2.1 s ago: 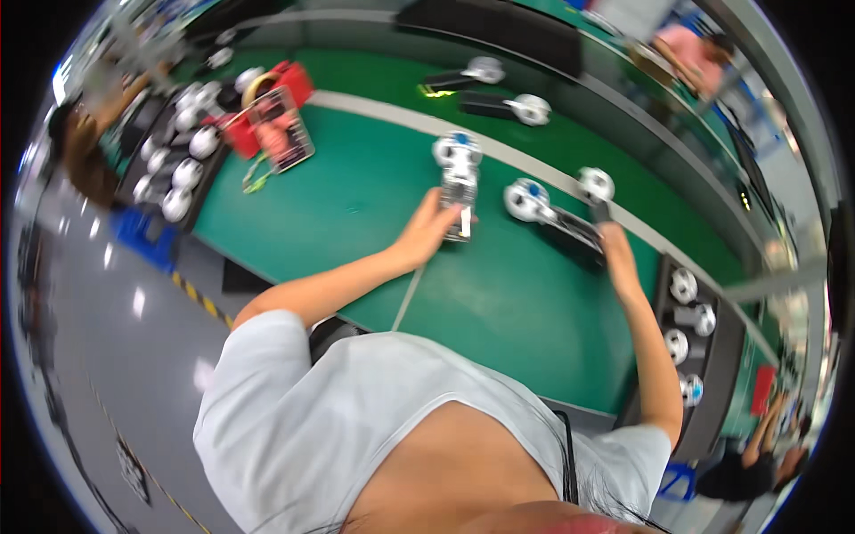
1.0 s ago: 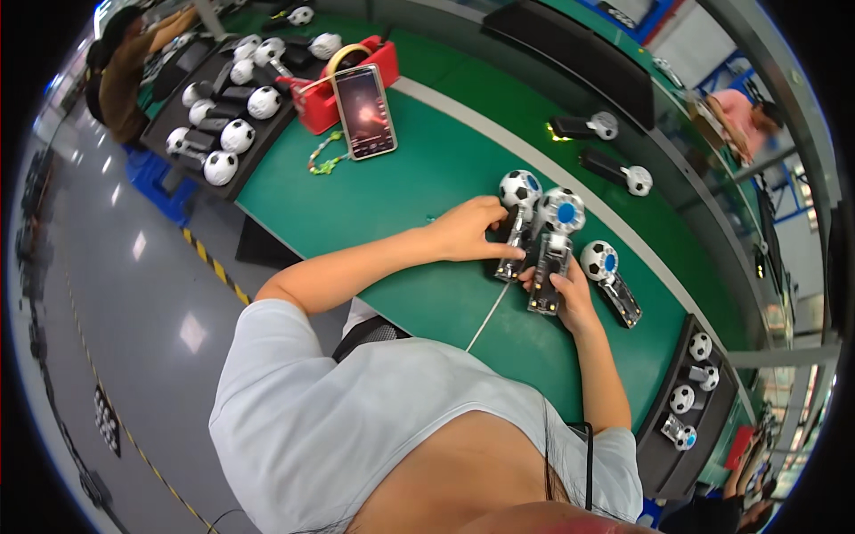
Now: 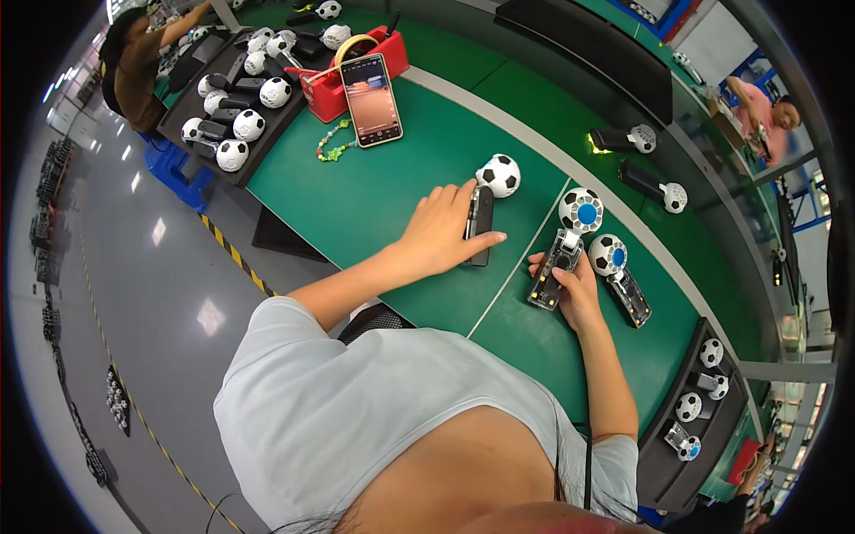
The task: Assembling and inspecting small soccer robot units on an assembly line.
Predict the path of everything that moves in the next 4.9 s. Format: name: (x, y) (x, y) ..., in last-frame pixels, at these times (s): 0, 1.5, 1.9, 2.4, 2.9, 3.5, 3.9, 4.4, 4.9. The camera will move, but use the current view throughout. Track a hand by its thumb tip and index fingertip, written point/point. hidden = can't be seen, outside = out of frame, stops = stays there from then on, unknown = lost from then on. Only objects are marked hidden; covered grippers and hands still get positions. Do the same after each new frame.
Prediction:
soccer-ball handheld fan: (488, 207) (530, 223) (528, 223) (531, 223) (536, 223) (538, 224) (537, 225) (547, 228) (478, 230)
soccer-ball handheld fan: (565, 248) (564, 247) (562, 246) (563, 247) (565, 248) (564, 247) (563, 248) (572, 248) (627, 487)
left hand: (493, 237)/(474, 189) (519, 255)/(530, 220) (516, 253)/(529, 218) (516, 257)/(529, 216) (516, 255)/(532, 214) (516, 255)/(533, 211) (513, 254)/(530, 211) (518, 256)/(537, 211) (388, 48)/(428, 47)
right hand: (557, 270)/(555, 243) (551, 282)/(558, 241) (550, 281)/(556, 239) (551, 282)/(562, 235) (552, 282)/(568, 231) (549, 282)/(564, 235) (549, 281)/(563, 234) (553, 283)/(568, 234) outside/(731, 508)

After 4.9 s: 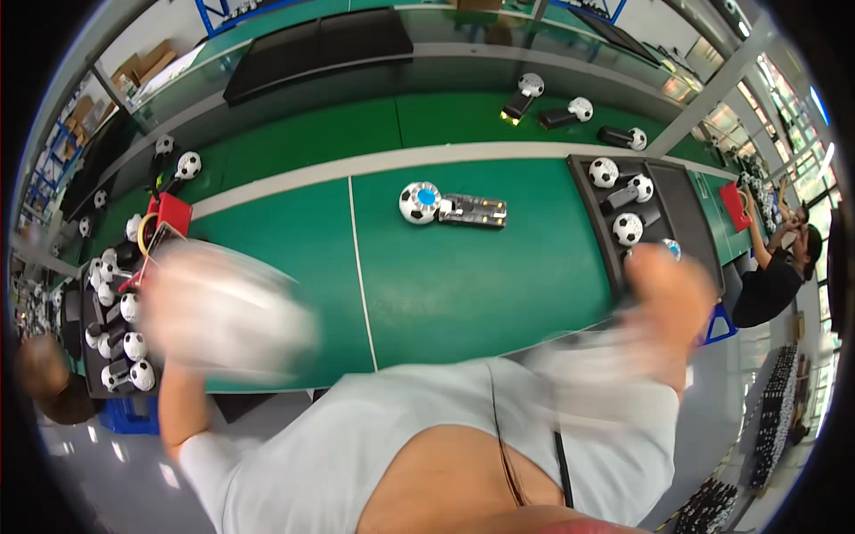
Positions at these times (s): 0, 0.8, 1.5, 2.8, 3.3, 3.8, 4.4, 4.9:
soccer-ball handheld fan: (247, 314) (377, 94) (454, 119) stops
soccer-ball handheld fan: (601, 367) (516, 111) stops
soccer-ball handheld fan with lights: (522, 97) (522, 97) (555, 101) (354, 251) (351, 235) (357, 246) (318, 249) (332, 239)
soccer-ball handheld fan: (566, 113) (575, 115) (589, 114) (439, 195) (385, 248) (389, 237) (352, 239) (359, 232)
soccer-ball handheld fan: (623, 138) (623, 138) (608, 119) (420, 199) (381, 205) (399, 199) stops
left hand: (110, 279)/(126, 253) (356, 113)/(335, 107) (552, 116)/(548, 102) (171, 273)/(150, 264) (386, 268)/(358, 235) (373, 252)/(334, 206) (328, 263)/(329, 233) (346, 274)/(332, 231)
right hand: (755, 364)/(737, 290) (576, 92)/(591, 100) (571, 110)/(600, 126) (487, 210)/(450, 208) (432, 270)/(409, 251) (428, 269)/(423, 242) (370, 270)/(361, 251) (373, 259)/(361, 228)

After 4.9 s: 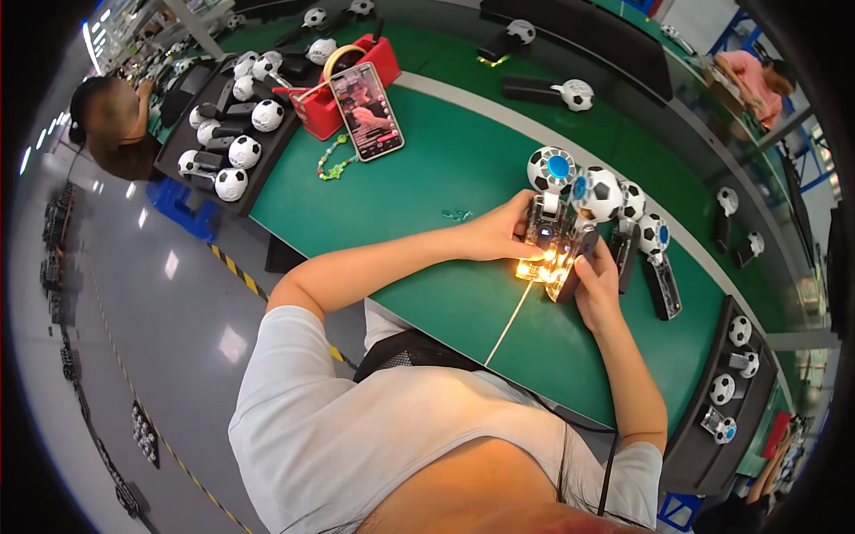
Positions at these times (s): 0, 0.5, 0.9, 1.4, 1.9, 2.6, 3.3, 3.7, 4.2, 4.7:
soccer-ball handheld fan with lights: (545, 214) (542, 211) (544, 216) (542, 216) (544, 217) (545, 216) (547, 217) (547, 214) (274, 78) (668, 208)
soccer-ball handheld fan: (584, 232) (584, 233) (585, 236) (586, 236) (585, 238) (588, 239) (591, 240) (589, 242) (807, 380) (715, 337)
left hand: (535, 253)/(547, 205) (533, 253)/(547, 205) (530, 258)/(547, 210) (531, 258)/(547, 210) (529, 258)/(546, 210) (529, 257)/(542, 209) (528, 258)/(545, 209) (530, 261)/(546, 207) (316, 110)/(386, 75) (330, 114)/(326, 91)
right hand: (573, 262)/(575, 225) (571, 275)/(575, 229) (569, 280)/(576, 232) (570, 283)/(579, 232) (569, 283)/(578, 232) (568, 280)/(576, 228) (566, 284)/(573, 234) (564, 289)/(576, 230) (781, 371)/(748, 298) (724, 328)/(735, 310)

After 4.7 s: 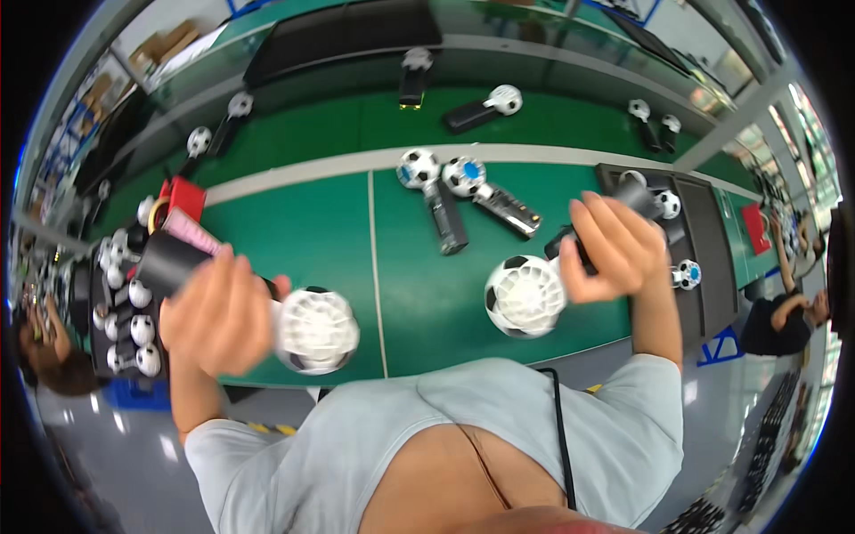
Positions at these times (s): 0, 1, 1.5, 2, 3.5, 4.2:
soccer-ball handheld fan with lights: (254, 302) (618, 121) stops
soccer-ball handheld fan: (574, 256) (664, 132) (673, 127) stops
soccer-ball handheld fan with lights: (415, 77) (459, 66) (463, 75) (351, 131) (349, 230) (349, 230)
soccer-ball handheld fan: (484, 108) (484, 108) (484, 108) (558, 105) (402, 228) (401, 227)
left hand: (148, 306)/(138, 291) (465, 106)/(462, 86) (447, 79)/(455, 87) (365, 157)/(366, 135) (364, 274)/(351, 239) (361, 272)/(347, 236)
right hand: (600, 227)/(603, 202) (667, 143)/(674, 143) (584, 112)/(591, 125) (522, 111)/(539, 105) (405, 272)/(388, 233) (405, 271)/(390, 232)

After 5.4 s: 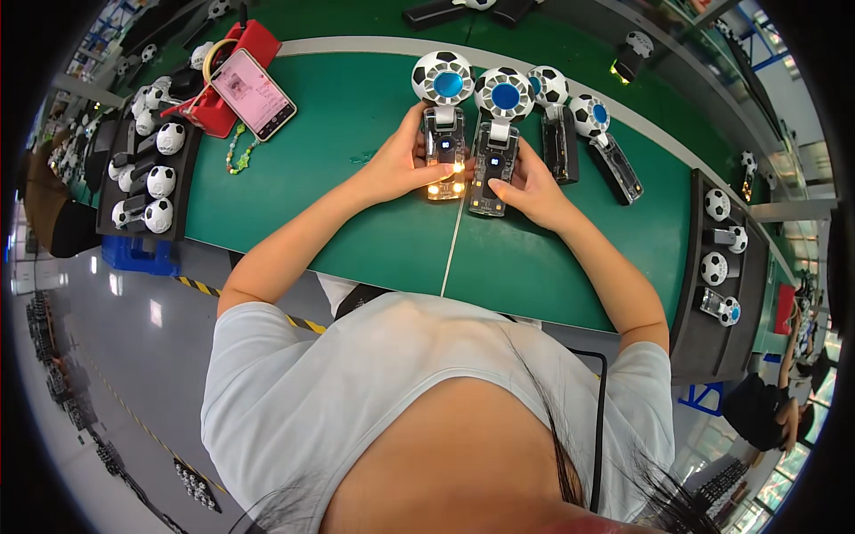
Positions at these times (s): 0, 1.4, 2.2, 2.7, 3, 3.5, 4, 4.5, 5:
soccer-ball handheld fan with lights: (444, 125) (446, 119) (501, 3) stops
soccer-ball handheld fan: (498, 140) (674, 195) (764, 158) (764, 158) hidden hidden hidden hidden hidden
soccer-ball handheld fan with lights: (631, 56) (631, 56) (695, 88) (714, 92) (707, 106) stops
soccer-ball handheld fan: (516, 9) (516, 9) (516, 9) (516, 9) (617, 30) (566, 67) (469, 142) (474, 133) (477, 130)
soccer-ball handheld fan: (448, 9) (448, 9) (533, 28) (529, 25) (544, 25) (476, 67) (460, 122) stops
left hand: (448, 170)/(439, 105) (441, 95)/(451, 91) (511, 46)/(498, 24) (523, 40)/(498, 42) (551, 46)/(541, 39) (479, 92)/(486, 76) (454, 160)/(461, 119) (455, 168)/(457, 122) (455, 168)/(454, 120)
right hand: (494, 188)/(490, 138) (702, 190)/(712, 186) (668, 90)/(681, 99) (674, 90)/(688, 98) (591, 47)/(627, 45) (609, 96)/(581, 79) (503, 184)/(495, 144) stops

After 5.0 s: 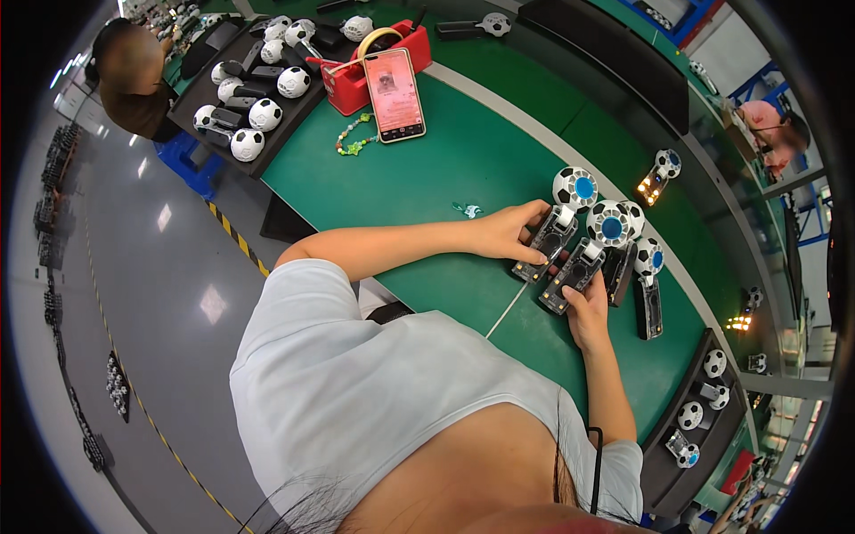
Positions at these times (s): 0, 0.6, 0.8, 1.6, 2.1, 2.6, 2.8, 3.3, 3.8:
soccer-ball handheld fan: (589, 256) (585, 253) (584, 252) (596, 254) (598, 260) (592, 260) (587, 258) (586, 264) (601, 273)

